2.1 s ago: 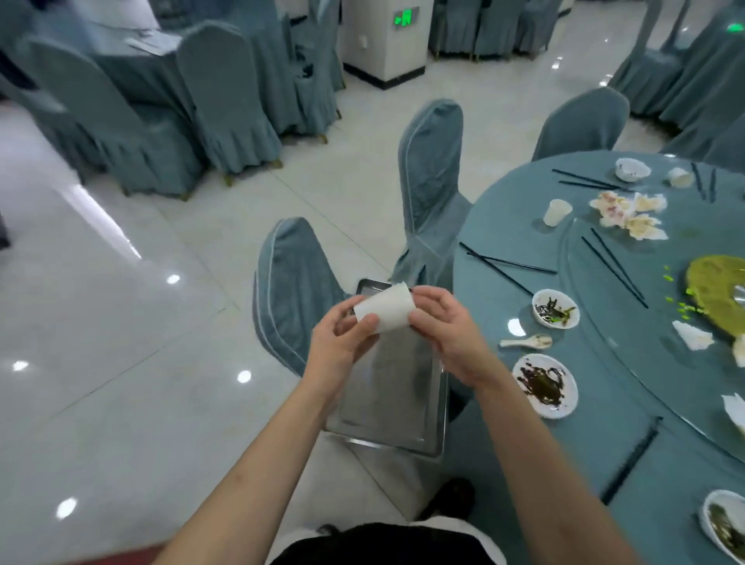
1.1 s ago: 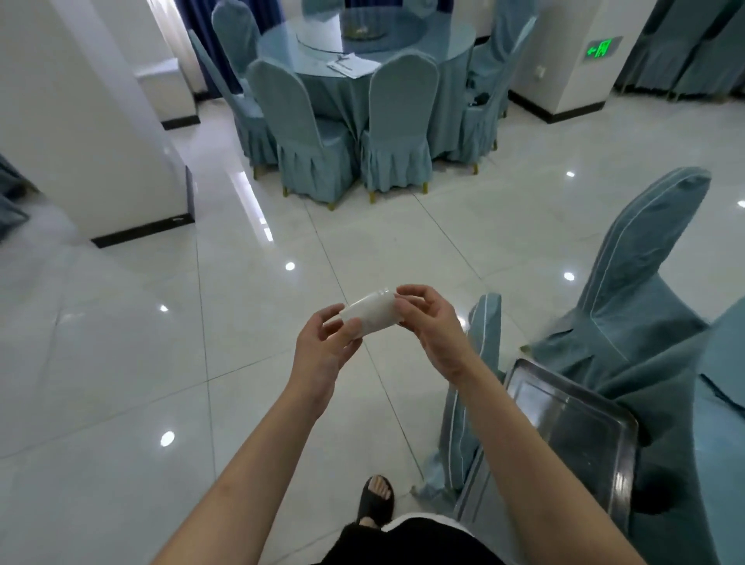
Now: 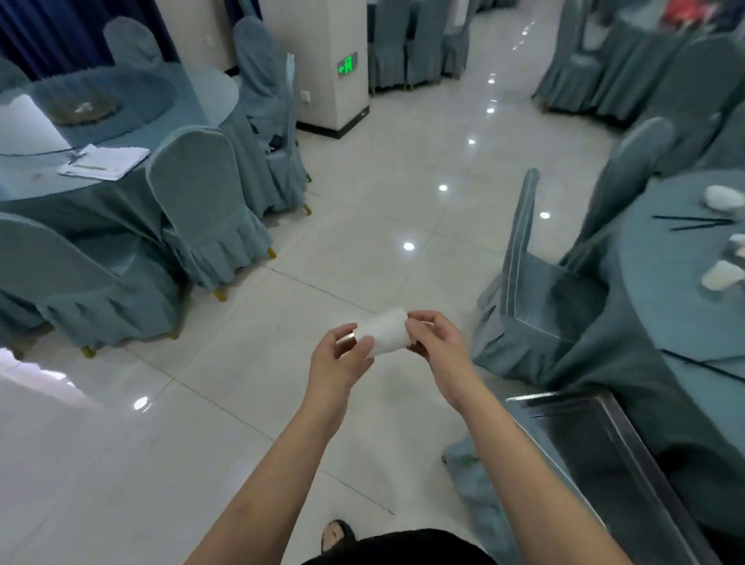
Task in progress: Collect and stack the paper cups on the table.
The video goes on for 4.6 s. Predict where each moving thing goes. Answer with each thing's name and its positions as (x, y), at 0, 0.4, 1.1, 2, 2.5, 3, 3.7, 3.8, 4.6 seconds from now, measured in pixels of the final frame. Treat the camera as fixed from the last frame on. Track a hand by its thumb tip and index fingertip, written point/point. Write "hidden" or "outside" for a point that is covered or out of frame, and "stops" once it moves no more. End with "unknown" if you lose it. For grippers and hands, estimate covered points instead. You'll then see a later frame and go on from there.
stack of white paper cups: (382, 332) (408, 295) (456, 202) (581, 161) (660, 192) (690, 208) (681, 202) (675, 197) (581, 139)
white paper cup: (722, 276) (722, 276) (722, 276) (722, 276) (722, 276) (729, 276) (706, 275) (702, 259) (599, 170)
left hand: (367, 337)/(357, 327) (395, 295)/(394, 285) (448, 200)/(447, 194) (572, 159)/(577, 152) (652, 186)/(655, 182) (683, 205)/(679, 202) (673, 198)/(669, 195) (666, 194)/(664, 190) (574, 136)/(577, 127)
right hand: (409, 324)/(407, 320) (434, 293)/(435, 293) (477, 204)/(478, 207) (599, 162)/(601, 171) (683, 199)/(680, 206) (727, 250)/(736, 253) (710, 253)/(735, 251) (708, 237)/(734, 236) (604, 139)/(614, 143)

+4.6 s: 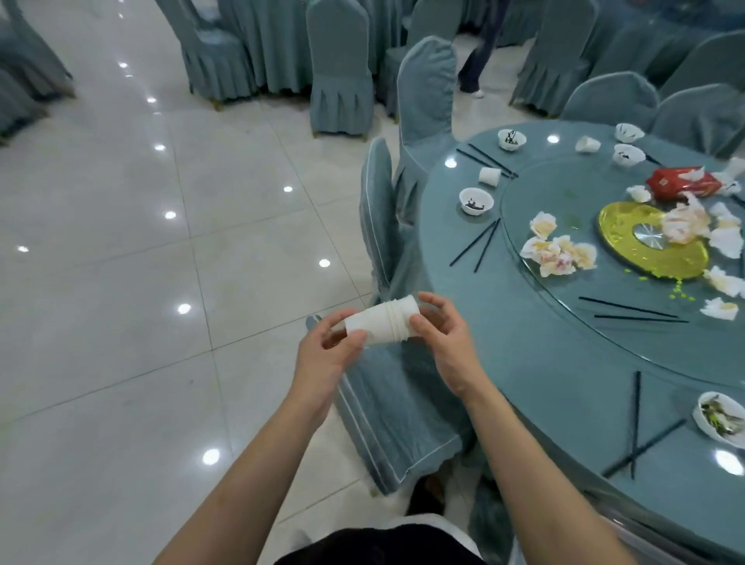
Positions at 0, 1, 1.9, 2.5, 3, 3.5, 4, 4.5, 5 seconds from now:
stack of white paper cups: (375, 325) (168, 279) (215, 129) (255, 91) (312, 61) (378, 58) (426, 47) (464, 73) (487, 96)
left hand: (365, 333)/(357, 312) (152, 288)/(145, 273) (200, 126)/(200, 123) (242, 89)/(245, 84) (304, 60)/(306, 57) (369, 56)/(373, 53) (419, 44)/(425, 44) (458, 70)/(464, 70) (482, 92)/(488, 93)
right hand: (410, 316)/(416, 298) (188, 261)/(197, 258) (235, 124)/(242, 124) (270, 88)/(279, 92) (325, 56)/(331, 62) (390, 57)/(394, 61) (434, 42)/(438, 53) (480, 89)/(478, 91) (496, 159)/(494, 167)

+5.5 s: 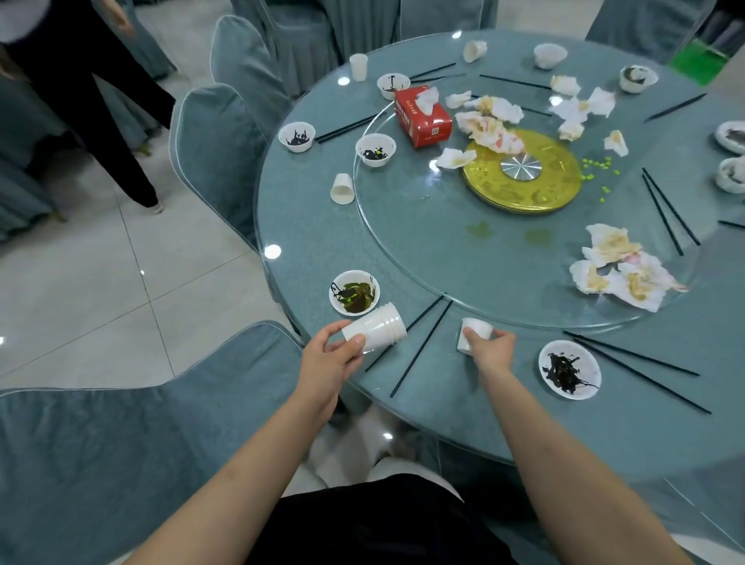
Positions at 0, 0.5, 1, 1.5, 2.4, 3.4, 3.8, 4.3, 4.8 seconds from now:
stack of white paper cups: (375, 330) (351, 338) (285, 374) (85, 558) outside outside outside outside outside
white paper cup: (474, 337) (412, 311) (342, 333) hidden hidden hidden hidden hidden hidden
left hand: (362, 339)/(354, 326) (341, 349)/(332, 336) (271, 391)/(263, 373) outside outside outside outside outside outside
right hand: (467, 329)/(492, 334) (415, 319)/(412, 306) (336, 347)/(338, 322) (128, 523)/(130, 483) outside outside outside outside outside

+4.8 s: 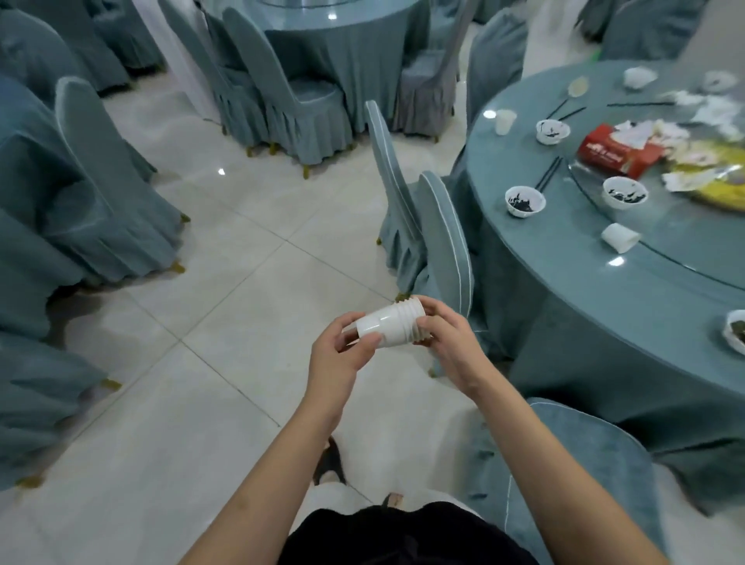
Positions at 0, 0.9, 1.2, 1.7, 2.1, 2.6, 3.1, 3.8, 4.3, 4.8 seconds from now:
stack of white paper cups: (391, 324) (465, 186) (486, 184) (553, 175) (584, 184) (586, 178) (561, 168) (459, 154) (388, 142) (339, 109)
white paper cup: (620, 238) (620, 238) (620, 238) (620, 238) (620, 238) (620, 237) (604, 188) hidden hidden hidden
left hand: (378, 336)/(370, 317) (450, 185)/(451, 172) (472, 179)/(474, 169) (540, 174)/(537, 168) (572, 183)/(566, 177) (575, 178)/(570, 170) (549, 168)/(542, 163) (445, 155)/(441, 145) (374, 145)/(370, 137) (327, 108)/(323, 106)
right hand: (419, 323)/(407, 304) (487, 190)/(490, 182) (509, 185)/(514, 184) (608, 227)/(608, 229) (634, 240)/(637, 239) (624, 246)/(621, 248) (614, 197)/(619, 194) (490, 151)/(494, 150) (409, 130)/(414, 138) (359, 101)/(364, 103)

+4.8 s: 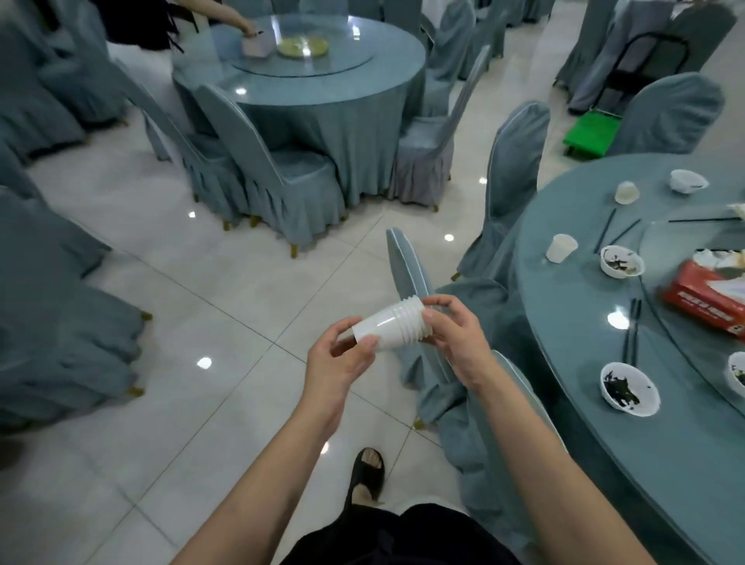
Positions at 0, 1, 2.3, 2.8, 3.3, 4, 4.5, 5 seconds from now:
stack of white paper cups: (390, 326) (336, 157) (445, 87) (518, 86) (557, 123) (576, 166) (579, 155) (579, 130)
white paper cup: (561, 248) (561, 248) (561, 248) (561, 248) (561, 248) (563, 248) (593, 200) (590, 148)
left hand: (374, 337)/(362, 321) (324, 154)/(322, 152) (437, 81)/(438, 82) (511, 80)/(516, 79) (551, 112)/(558, 115) (570, 158)/(576, 162) (573, 148)/(577, 152) (571, 120)/(578, 123)
right hand: (421, 314)/(423, 307) (357, 146)/(365, 153) (462, 89)/(465, 91) (532, 82)/(533, 97) (569, 130)/(568, 138) (556, 233)/(578, 245) (596, 189)/(609, 200) (596, 136)/(596, 141)

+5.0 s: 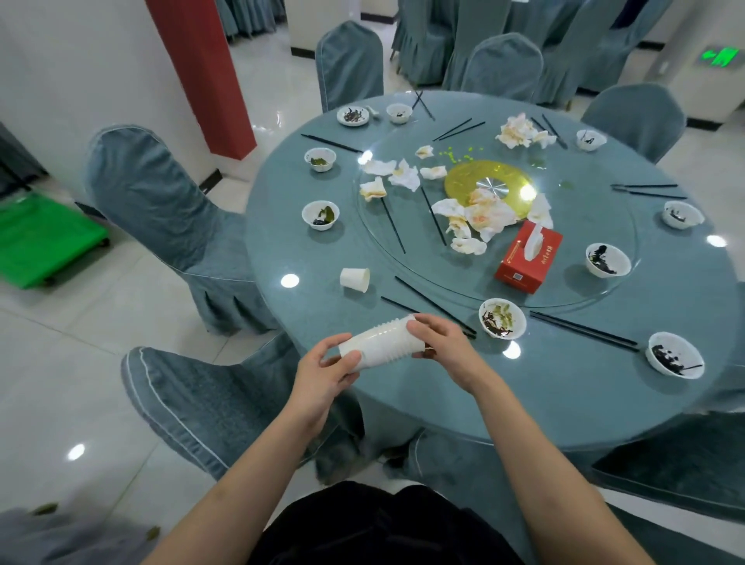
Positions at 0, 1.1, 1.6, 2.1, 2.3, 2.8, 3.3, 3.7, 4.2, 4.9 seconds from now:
stack of white paper cups: (378, 344) (283, 340) (297, 292) (298, 283) (296, 284) (262, 296) (155, 342) (50, 337) (67, 265) (94, 199)
white paper cup: (355, 280) (355, 280) (355, 280) (355, 280) (354, 280) (314, 275) (200, 322) hidden hidden hidden
left hand: (358, 355)/(352, 341) (258, 350)/(255, 336) (280, 302)/(274, 296) (283, 293)/(276, 288) (281, 295)/(273, 289) (243, 310)/(238, 301) (122, 360)/(122, 345) (4, 362)/(11, 343) (29, 276)/(35, 266) (65, 202)/(76, 200)
right hand: (410, 324)/(404, 322) (326, 313)/(321, 315) (359, 287)/(367, 278) (359, 294)/(366, 274) (354, 290)/(365, 274) (323, 274)/(326, 271) (193, 321)/(200, 309) (89, 313)/(106, 299) (100, 258)/(117, 241) (117, 194)/(138, 186)

